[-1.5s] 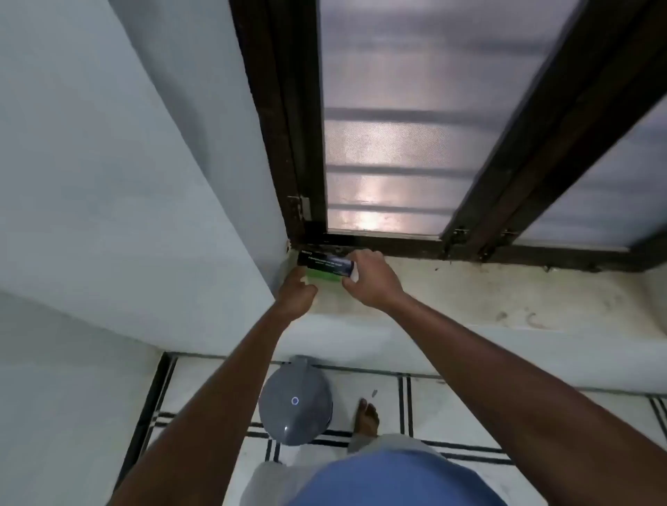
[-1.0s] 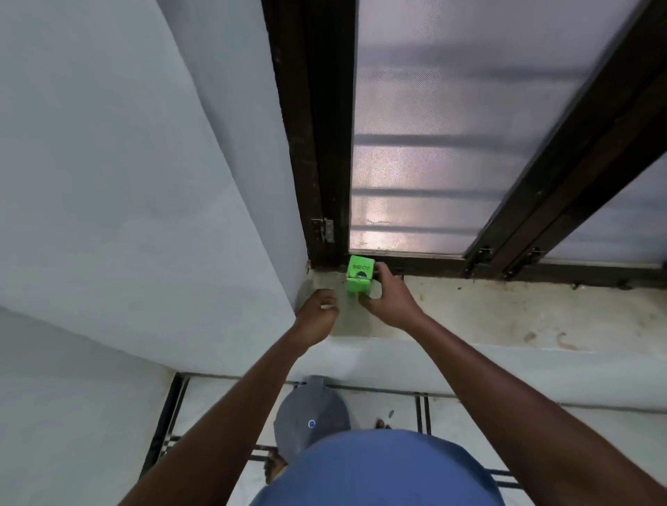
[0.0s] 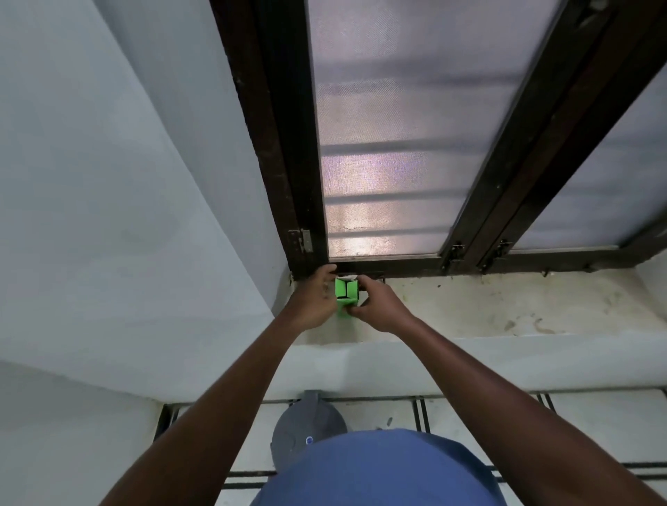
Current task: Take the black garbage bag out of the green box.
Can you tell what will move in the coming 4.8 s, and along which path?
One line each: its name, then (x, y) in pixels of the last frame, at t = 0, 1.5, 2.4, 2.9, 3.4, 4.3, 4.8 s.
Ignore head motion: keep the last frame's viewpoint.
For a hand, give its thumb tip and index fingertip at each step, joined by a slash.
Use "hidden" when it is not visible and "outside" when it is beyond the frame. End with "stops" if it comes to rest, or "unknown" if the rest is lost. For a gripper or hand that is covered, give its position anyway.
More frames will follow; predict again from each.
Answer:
green and black cardboard box: (347, 291) (346, 298) (342, 305) (348, 307) (354, 300) (318, 345) (318, 345)
roll of black garbage bags: hidden (353, 294) (347, 295) (343, 292) (327, 263) (338, 285) (314, 299)
left hand: (332, 298)/(335, 266) (346, 307)/(348, 286) (330, 290)/(332, 291) (343, 299)/(332, 291) (335, 263)/(324, 266) (321, 259)/(334, 268) (325, 277)/(325, 277)
right hand: (345, 311)/(347, 283) (361, 296)/(353, 283) (341, 310)/(344, 283) (336, 310)/(338, 283) (351, 314)/(356, 287) (355, 275)/(339, 287) (356, 289)/(362, 288)

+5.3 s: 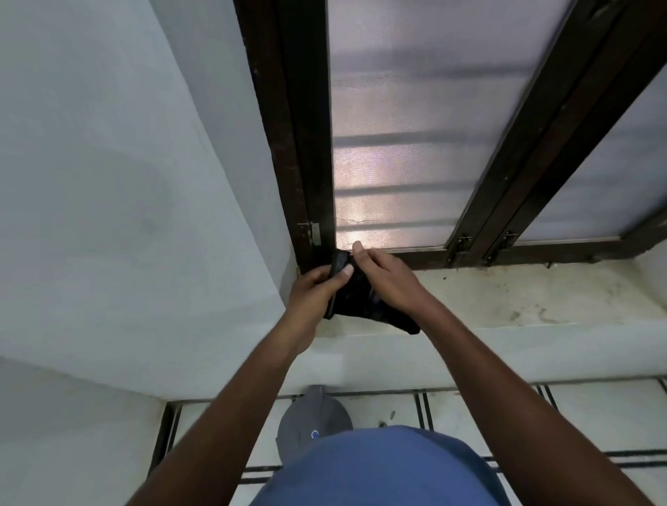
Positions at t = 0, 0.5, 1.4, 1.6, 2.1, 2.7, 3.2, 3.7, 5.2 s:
roll of black garbage bags: (336, 284) (329, 280) (326, 288) (336, 286) (324, 287) (317, 289) (323, 286) (325, 286) (333, 286)
black garbage bag: (372, 303) (380, 292) (414, 294) (435, 291) (450, 287) (363, 292) (382, 291) (369, 286) (400, 302)
left hand: (348, 266)/(351, 267) (336, 258)/(335, 264) (330, 268)/(334, 272) (331, 268)/(344, 268) (328, 270)/(336, 270) (328, 263)/(340, 263) (327, 270)/(334, 267) (327, 266)/(335, 268) (337, 270)/(334, 271)
right hand: (355, 241)/(352, 271) (372, 277)/(395, 264) (370, 274)/(386, 257) (350, 261)/(346, 257) (345, 281)/(378, 280) (342, 270)/(362, 278) (357, 273)/(379, 278) (347, 274)/(367, 277) (382, 251)/(381, 255)

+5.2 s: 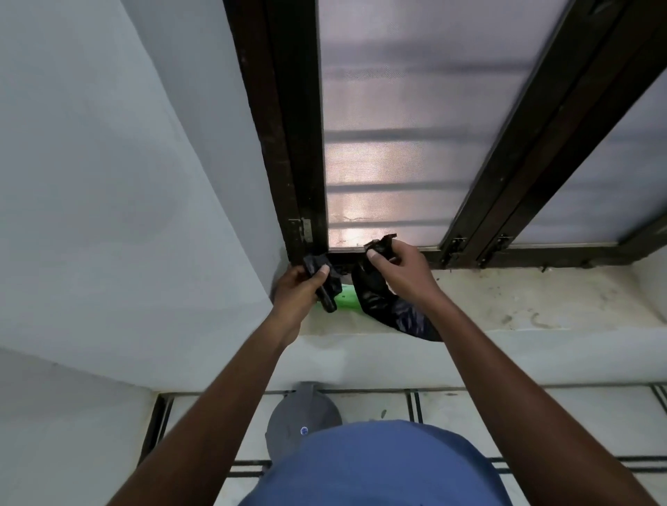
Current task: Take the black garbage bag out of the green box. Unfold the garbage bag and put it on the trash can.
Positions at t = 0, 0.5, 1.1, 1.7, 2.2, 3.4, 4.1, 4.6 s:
green and black cardboard box: (347, 298) (347, 298) (347, 298) (347, 298) (347, 298) (321, 289) (333, 289) (337, 280)
roll of black garbage bags: (322, 284) (330, 281) (335, 284) (342, 288) (332, 301) (298, 310) (322, 262) (336, 269)
black garbage bag: (388, 303) (413, 294) (412, 292) (402, 308) stops
left hand: (326, 268)/(324, 268) (340, 277)/(332, 276) (338, 289)/(333, 286) (336, 285)/(334, 278) (317, 299)/(324, 302) (293, 310)/(303, 319) (320, 263)/(317, 267) (317, 272)/(320, 244)
right hand: (373, 250)/(372, 254) (389, 256)/(391, 250) (394, 278)/(417, 278) (360, 283)/(358, 280) (347, 281)/(346, 287) (328, 295)/(325, 275) (333, 291)/(333, 259) (336, 287)/(347, 249)

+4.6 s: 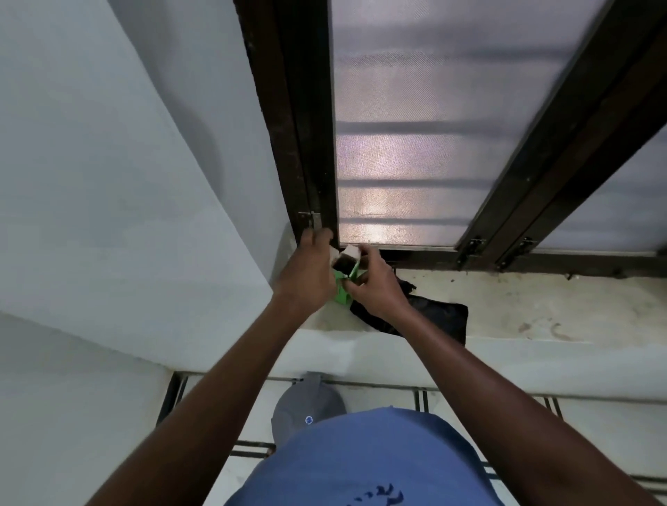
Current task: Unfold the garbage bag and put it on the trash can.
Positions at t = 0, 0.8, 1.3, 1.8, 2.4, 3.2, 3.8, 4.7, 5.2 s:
green and black cardboard box: (345, 276) (338, 277) (335, 275) (336, 276) (335, 267) (325, 288) stops
black garbage bag: (422, 314) (422, 314) (422, 314) (422, 314) (422, 314) (424, 319) (448, 322) hidden hidden
left hand: (324, 268)/(329, 239) (326, 275)/(333, 263) (325, 278)/(333, 266) (346, 288)/(330, 260) (326, 276)/(303, 269) (403, 351)/(402, 319) (400, 338)/(401, 338) (223, 426)/(230, 434) (166, 477)/(190, 473)
right hand: (345, 283)/(358, 245) (344, 273)/(351, 270) (337, 269)/(338, 260) (337, 280)/(347, 258) (345, 288)/(344, 264) (405, 310)/(400, 306) (446, 353)/(435, 343) (265, 467)/(276, 480) (279, 449)/(276, 483)

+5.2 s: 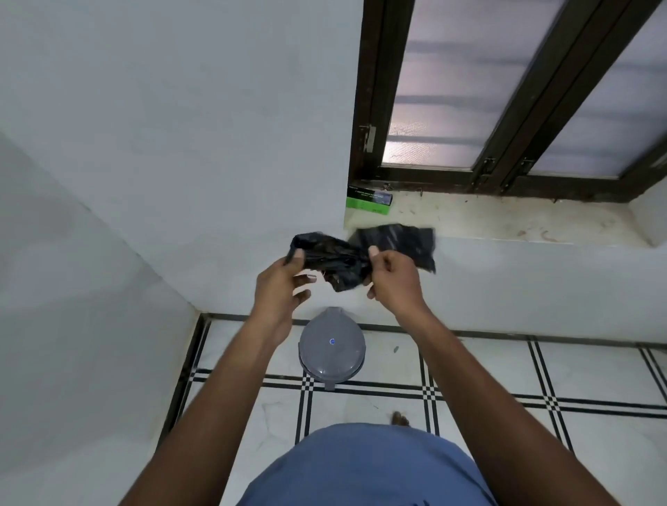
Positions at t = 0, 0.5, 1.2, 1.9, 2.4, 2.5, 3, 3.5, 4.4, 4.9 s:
black garbage bag: (356, 257) (414, 303) (440, 266) (483, 297) (468, 307) (457, 308) (449, 302) (576, 136) (407, 321) (402, 344)
left hand: (302, 253)/(312, 261) (345, 248)/(358, 258) (317, 250)/(332, 248) (368, 310)/(347, 315) (333, 260)/(339, 266) (327, 250)/(341, 260) (319, 289)/(322, 299) (337, 172)/(336, 149) (301, 281)/(295, 284) (294, 292)/(289, 294)
right hand: (372, 246)/(368, 272) (358, 261)/(364, 275) (425, 244)/(416, 264) (410, 212)/(403, 231) (415, 245)/(424, 274) (426, 236)/(411, 261) (426, 260)/(411, 270) (484, 175)/(484, 161) (422, 273)/(418, 281) (419, 296)/(416, 305)

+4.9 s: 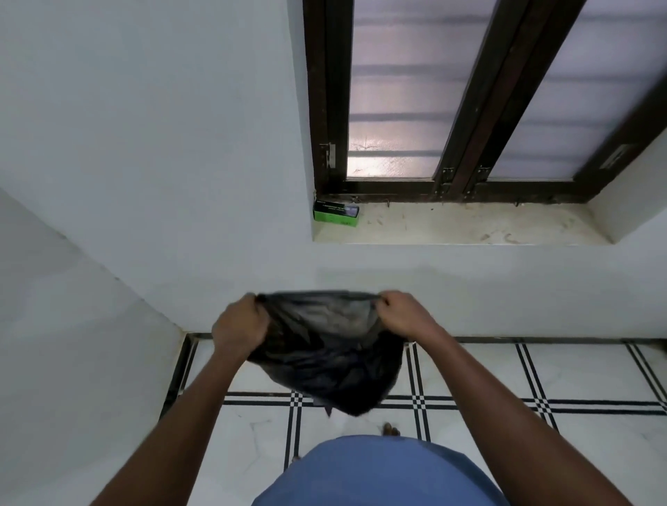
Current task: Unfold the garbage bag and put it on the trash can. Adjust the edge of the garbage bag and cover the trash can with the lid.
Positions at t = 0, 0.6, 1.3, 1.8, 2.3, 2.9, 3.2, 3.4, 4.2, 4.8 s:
black garbage bag: (329, 347) (322, 373) (343, 336) (375, 338) (372, 364) (334, 400) (316, 388) (308, 375) (304, 367) (311, 358)
left hand: (255, 305)/(252, 308) (250, 331)/(253, 341) (306, 302)/(318, 312) (341, 311)/(352, 321) (333, 334)/(344, 344) (301, 382)/(311, 389) (285, 373)/(295, 373) (277, 363)/(286, 359) (276, 354)/(282, 354) (297, 349)/(298, 350)
right hand: (379, 302)/(378, 311) (374, 339)/(373, 351) (391, 284)/(379, 305) (418, 290)/(409, 317) (416, 313)/(401, 330) (361, 358)/(345, 373) (340, 354)/(327, 367) (333, 347)/(326, 362) (323, 348)/(324, 354) (325, 343)/(323, 348)

